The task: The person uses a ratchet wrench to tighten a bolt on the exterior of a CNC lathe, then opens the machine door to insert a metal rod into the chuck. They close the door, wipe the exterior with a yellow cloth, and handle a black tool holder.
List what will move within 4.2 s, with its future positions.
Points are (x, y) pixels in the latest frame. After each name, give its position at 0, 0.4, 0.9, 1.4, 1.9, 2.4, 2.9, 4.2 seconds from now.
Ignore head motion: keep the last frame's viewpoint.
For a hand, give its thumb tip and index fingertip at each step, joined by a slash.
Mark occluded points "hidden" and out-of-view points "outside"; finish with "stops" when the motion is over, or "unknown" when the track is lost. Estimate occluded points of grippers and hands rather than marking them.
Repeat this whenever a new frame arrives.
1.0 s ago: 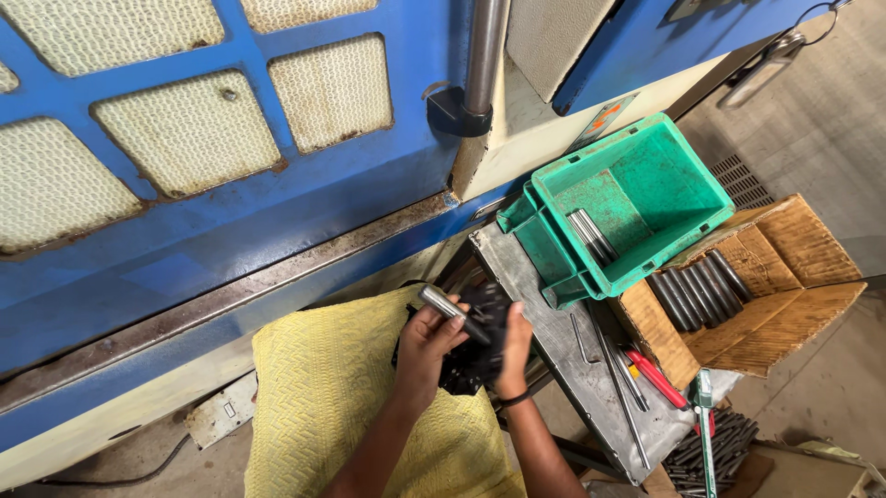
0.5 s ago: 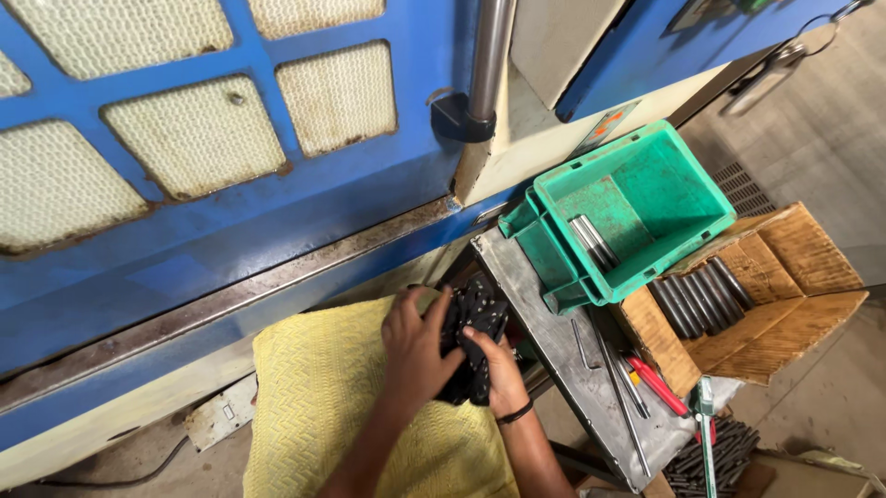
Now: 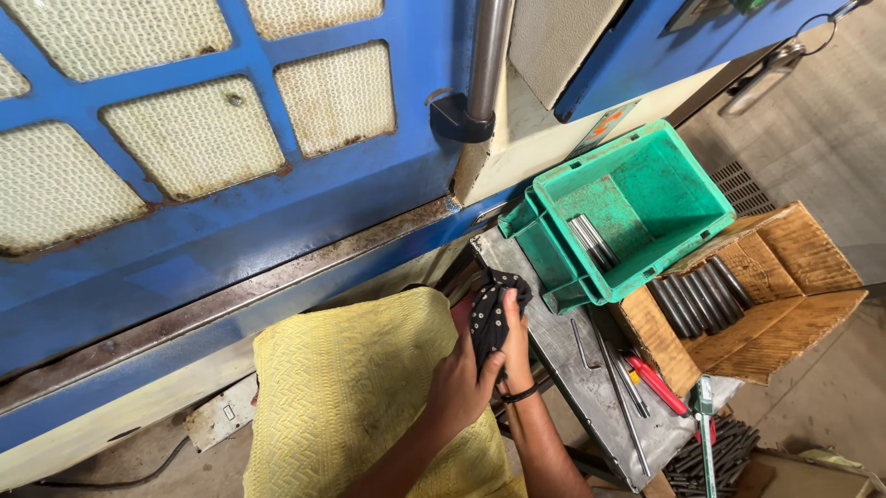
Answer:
black polka-dot cloth: (491, 318) (490, 334) (483, 375) (492, 384) (474, 379) (459, 319) (460, 314) (466, 309)
shiny hollow metal rod: hidden hidden hidden hidden hidden (467, 305) (480, 316) (478, 330)
left hand: (499, 352)/(474, 319) (487, 348)/(479, 340) (503, 373)/(497, 382) (511, 383)/(507, 375) (492, 384)/(482, 378) (454, 323)/(454, 322) (469, 329)/(433, 313) (487, 341)/(464, 325)
right hand: (513, 294)/(491, 297) (492, 306)/(489, 306) (540, 293)/(497, 326) (512, 290)/(507, 329) (494, 296)/(490, 331) (471, 306)/(471, 288) (496, 310)/(465, 306) (481, 330)/(470, 316)

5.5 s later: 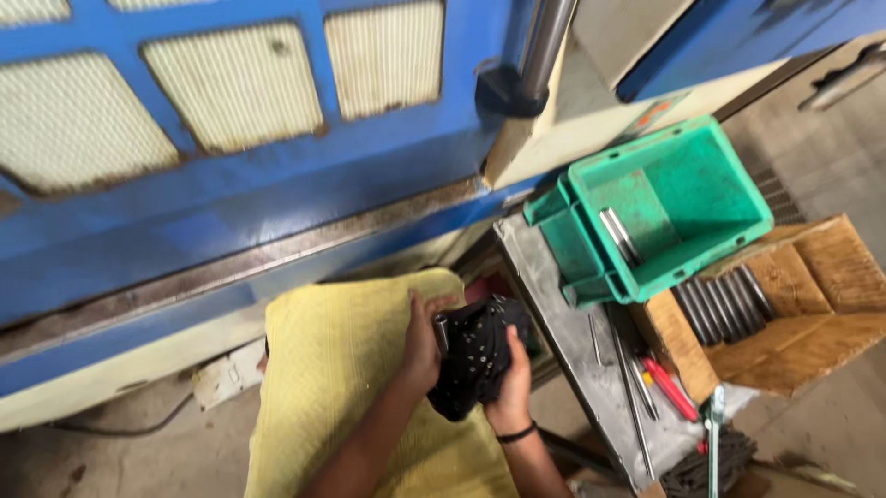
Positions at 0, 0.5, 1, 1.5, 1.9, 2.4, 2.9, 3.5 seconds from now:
black polka-dot cloth: (473, 354) (502, 357) (483, 383) (418, 382) (413, 379) (404, 383) stops
shiny hollow metal rod: (442, 336) (444, 314) (447, 318) (477, 311) (490, 334) (494, 345) (474, 335) (488, 345)
left hand: (415, 292)/(454, 299) (450, 304)/(456, 294) (440, 293)/(444, 268) (479, 318)/(483, 281) (497, 338)/(507, 321) (513, 353)/(515, 332) (511, 346)/(498, 343) (513, 350)/(512, 336)
right hand: (515, 330)/(489, 317) (567, 336)/(547, 325) (521, 354)/(501, 349) (441, 399)/(441, 376) (435, 408)/(431, 386) (425, 462)/(434, 398) (506, 377)/(502, 358) (523, 383)/(517, 383)

